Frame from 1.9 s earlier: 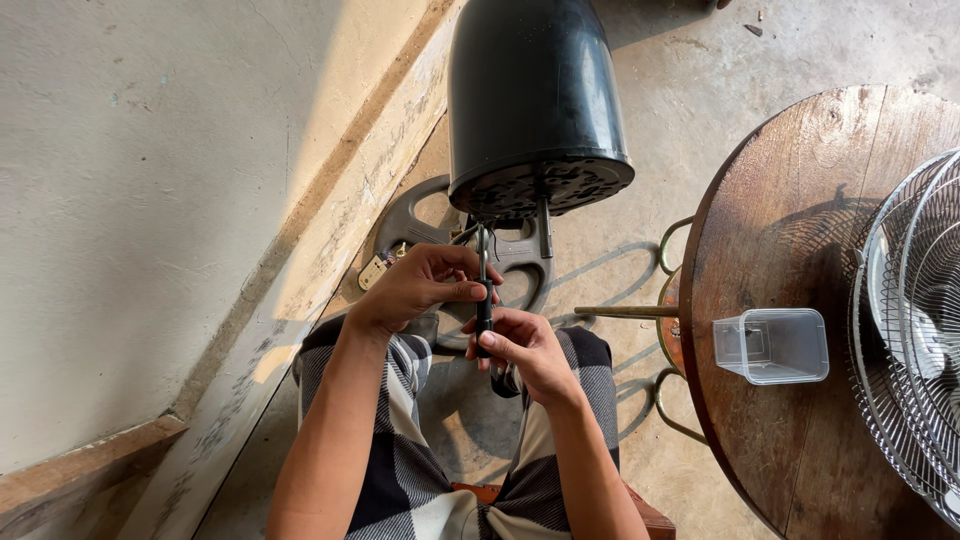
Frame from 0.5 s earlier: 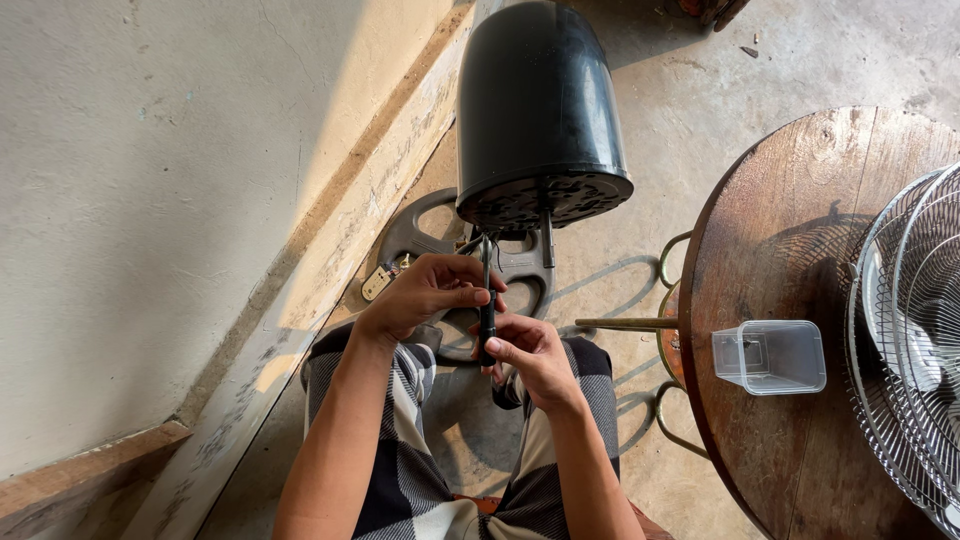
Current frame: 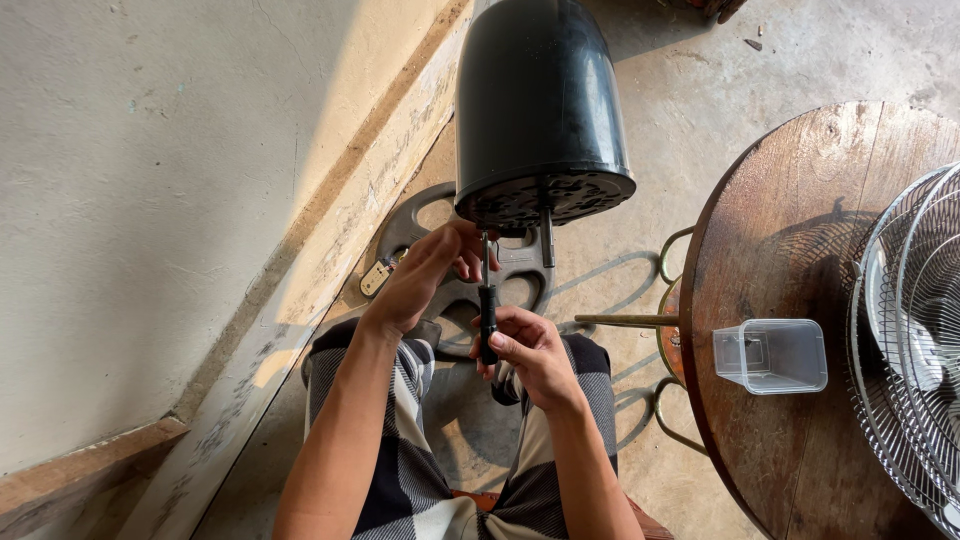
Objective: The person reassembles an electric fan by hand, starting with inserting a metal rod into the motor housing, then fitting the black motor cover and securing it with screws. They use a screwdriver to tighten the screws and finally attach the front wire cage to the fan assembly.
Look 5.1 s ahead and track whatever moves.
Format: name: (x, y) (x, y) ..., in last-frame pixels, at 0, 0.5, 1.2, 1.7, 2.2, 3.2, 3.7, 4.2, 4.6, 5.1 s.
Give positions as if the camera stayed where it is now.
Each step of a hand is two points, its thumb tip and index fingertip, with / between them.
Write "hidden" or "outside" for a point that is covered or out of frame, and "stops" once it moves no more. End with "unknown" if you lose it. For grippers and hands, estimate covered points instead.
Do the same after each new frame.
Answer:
black-handled screwdriver: (487, 297) (490, 298) (520, 295) (536, 290) (544, 289) (544, 293) (543, 294) stops
black fan motor housing: (540, 111) (540, 116) (534, 116) (524, 117) (516, 116) (511, 117) stops
left hand: (456, 235)/(488, 246) (475, 227)/(478, 235) (482, 235)/(475, 250) (487, 239)/(480, 253) (490, 243)/(486, 253) (494, 245)/(486, 255) (494, 246)/(488, 255) (491, 244)/(486, 247) (480, 233)/(485, 243) (482, 235)/(484, 249)
right hand: (492, 337)/(479, 324) (500, 334)/(479, 324) (541, 317)/(517, 314) (553, 308)/(545, 290) (550, 312)/(557, 294) (559, 313)/(553, 300) (571, 309)/(550, 310) (544, 315)/(559, 302) (541, 318)/(556, 308) (544, 319)/(551, 311)

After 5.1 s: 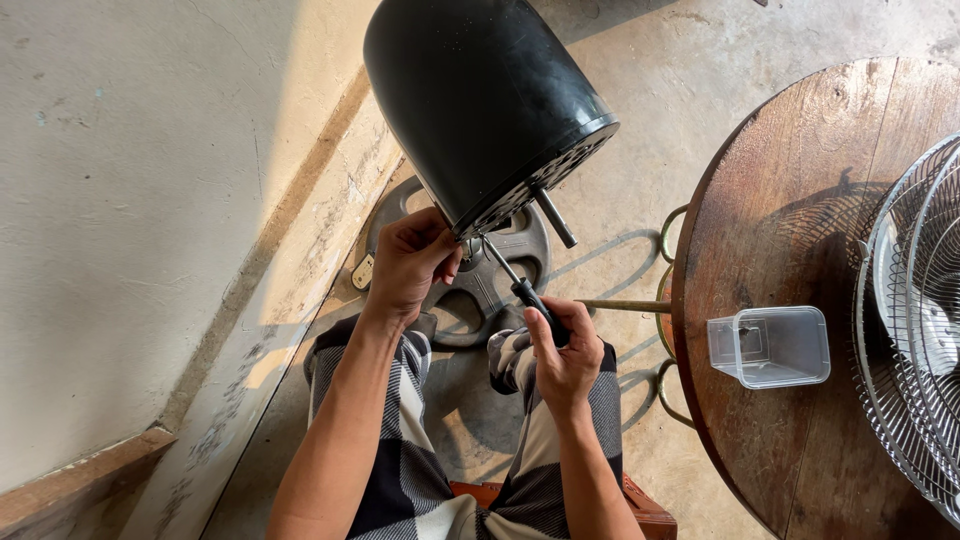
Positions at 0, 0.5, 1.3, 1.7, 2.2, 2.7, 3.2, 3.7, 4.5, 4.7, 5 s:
black-handled screwdriver: (523, 289) (525, 292) (525, 289) (525, 290) (521, 295) (515, 298) (508, 295) (518, 282) (506, 286) stops
black fan motor housing: (480, 105) (486, 107) (489, 105) (487, 106) (487, 114) (490, 113) (489, 104) (499, 105) (469, 103) stops
right hand: (531, 313)/(539, 303) (546, 306)/(532, 306) (526, 304)/(537, 291) (529, 305)/(532, 296) (540, 305)/(525, 311) (539, 295)/(516, 329) (528, 295)/(490, 302) (522, 300)/(521, 281) (507, 298)/(511, 277) stops

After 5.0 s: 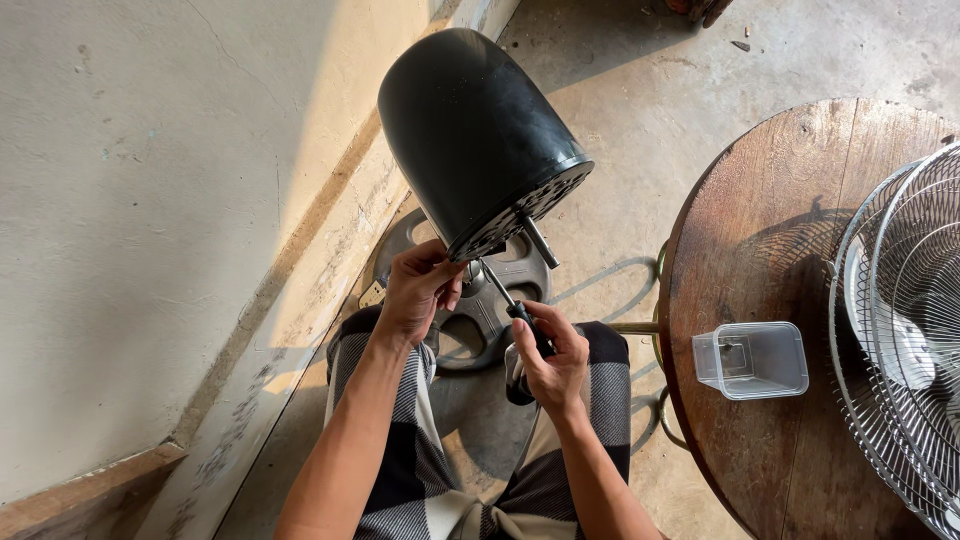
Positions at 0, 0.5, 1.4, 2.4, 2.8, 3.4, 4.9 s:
black-handled screwdriver: (516, 310) (513, 312) (516, 308) (502, 308) (494, 309) stops
left hand: (462, 257)/(460, 269) (463, 259)/(467, 268) (467, 259)/(470, 267) (459, 252)/(450, 272) (452, 253)/(439, 272) (453, 260)/(444, 240) (469, 263)/(410, 134)
right hand: (518, 320)/(521, 302) (511, 320)/(522, 297) (522, 322)/(517, 308) (520, 308)/(497, 326) (516, 309)/(488, 334) (492, 309)/(484, 311) (512, 293)/(486, 316)

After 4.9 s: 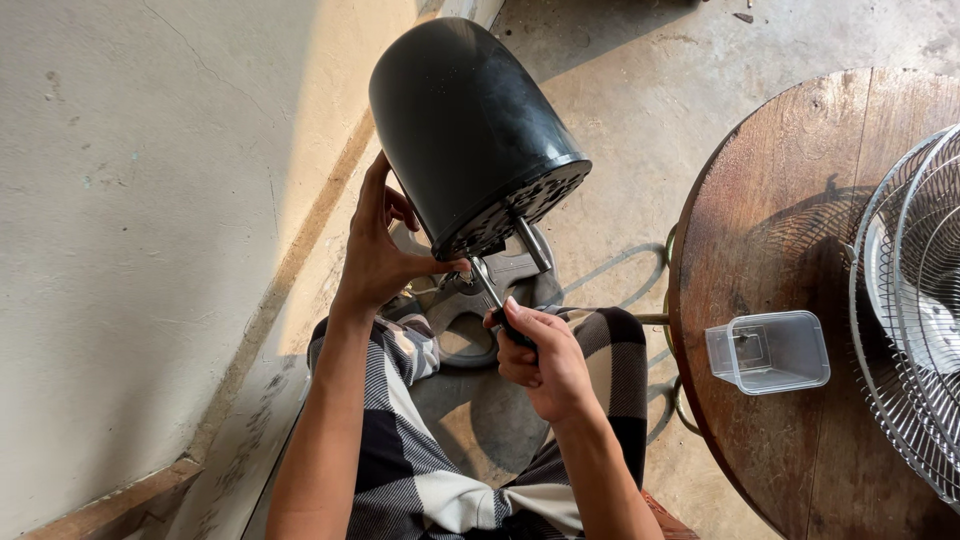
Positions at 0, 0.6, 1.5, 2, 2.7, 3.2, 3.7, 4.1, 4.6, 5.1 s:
black-handled screwdriver: (501, 312) (511, 311) (507, 307) (508, 311) (512, 310) (514, 307) (509, 307) (509, 308) (516, 297) (513, 299)
right hand: (517, 301)/(492, 326) (498, 312)/(502, 299) (507, 309)/(500, 300) (524, 295)/(495, 318) (495, 313)/(510, 291) (501, 314)/(507, 293) (515, 301)/(504, 295) (517, 299)/(509, 297) (503, 310)/(512, 285) (508, 300)/(508, 295)

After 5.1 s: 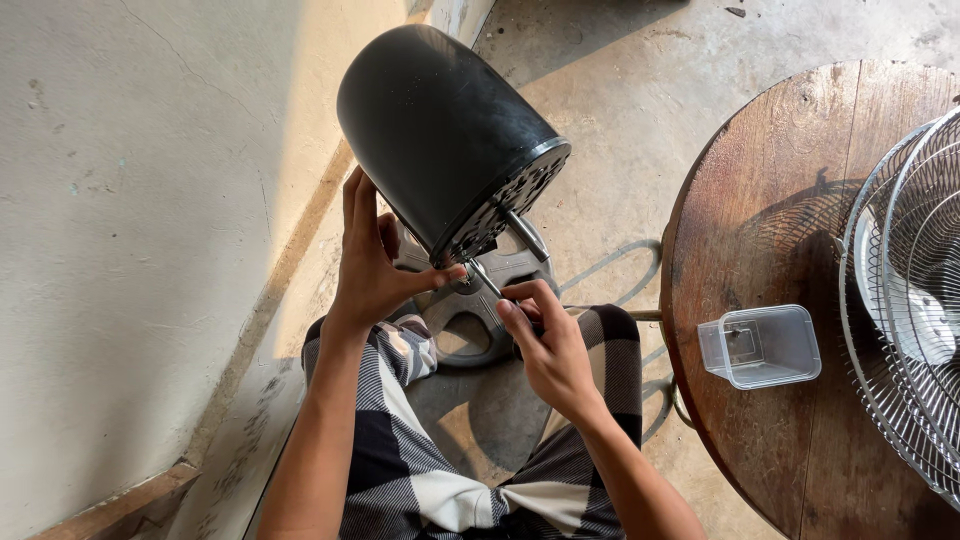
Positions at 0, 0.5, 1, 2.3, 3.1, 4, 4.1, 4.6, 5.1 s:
left hand: (470, 280)/(389, 154) (466, 283)/(389, 158) (455, 283)/(337, 161) (467, 262)/(417, 154) (468, 260)/(417, 153) unknown
right hand: (503, 306)/(503, 300) (515, 297)/(503, 306) (500, 310)/(494, 297) (514, 290)/(490, 304) (497, 303)/(509, 288) (519, 288)/(493, 310) (521, 288)/(494, 310) (487, 311)/(496, 290) (495, 307)/(497, 292)

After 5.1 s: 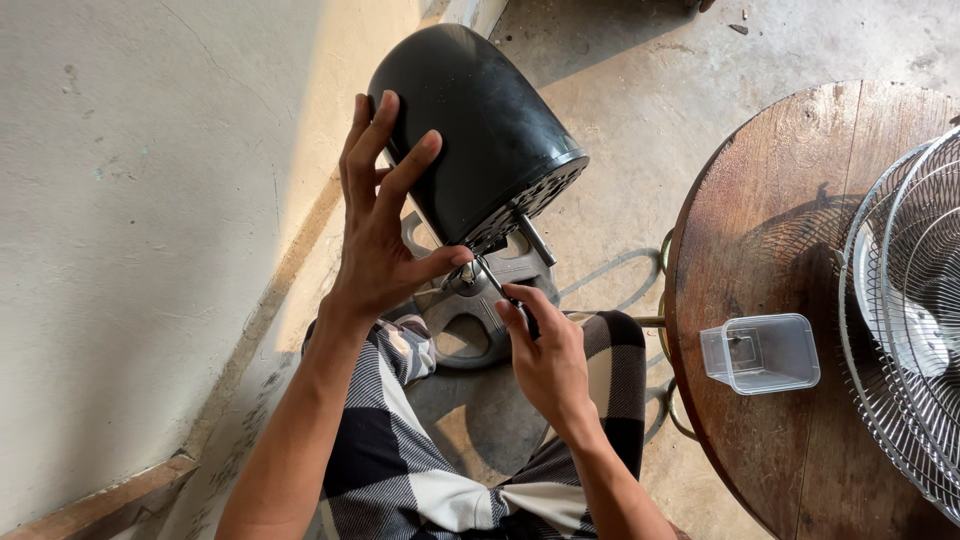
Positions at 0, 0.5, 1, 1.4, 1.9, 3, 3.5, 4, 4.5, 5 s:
right hand: (501, 306)/(504, 292) (520, 290)/(493, 297) (502, 307)/(512, 282) (507, 301)/(495, 296) (525, 288)/(494, 299) (519, 296)/(506, 314) (506, 311)/(515, 302) (502, 307)/(517, 298) (520, 296)/(509, 310) (521, 291)/(500, 320)

